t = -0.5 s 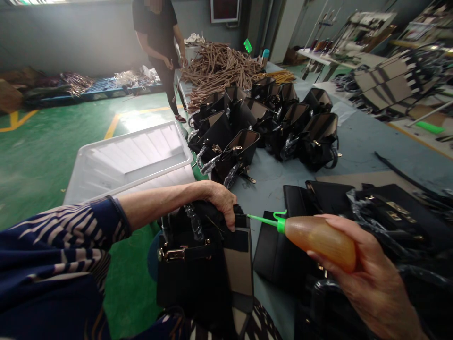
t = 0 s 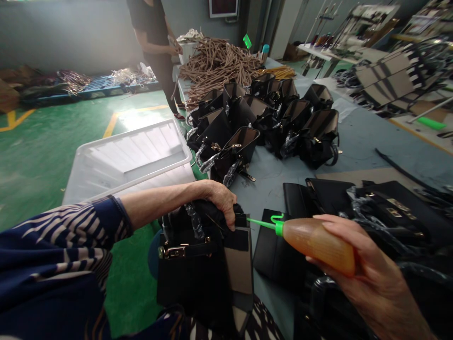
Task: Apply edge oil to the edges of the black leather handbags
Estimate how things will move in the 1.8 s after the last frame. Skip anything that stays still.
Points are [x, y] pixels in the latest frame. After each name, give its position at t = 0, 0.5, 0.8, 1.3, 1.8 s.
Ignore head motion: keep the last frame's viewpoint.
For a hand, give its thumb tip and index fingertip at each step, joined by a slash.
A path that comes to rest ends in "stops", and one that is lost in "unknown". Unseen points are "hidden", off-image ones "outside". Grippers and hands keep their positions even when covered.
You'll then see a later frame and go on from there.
amber squeeze bottle with green nozzle: [315, 242] [315, 244] [317, 244] [315, 247] [313, 255]
right hand: [313, 258]/[321, 228] [314, 260]/[316, 228] [316, 258]/[320, 225] [313, 262]/[314, 228] [313, 273]/[309, 238]

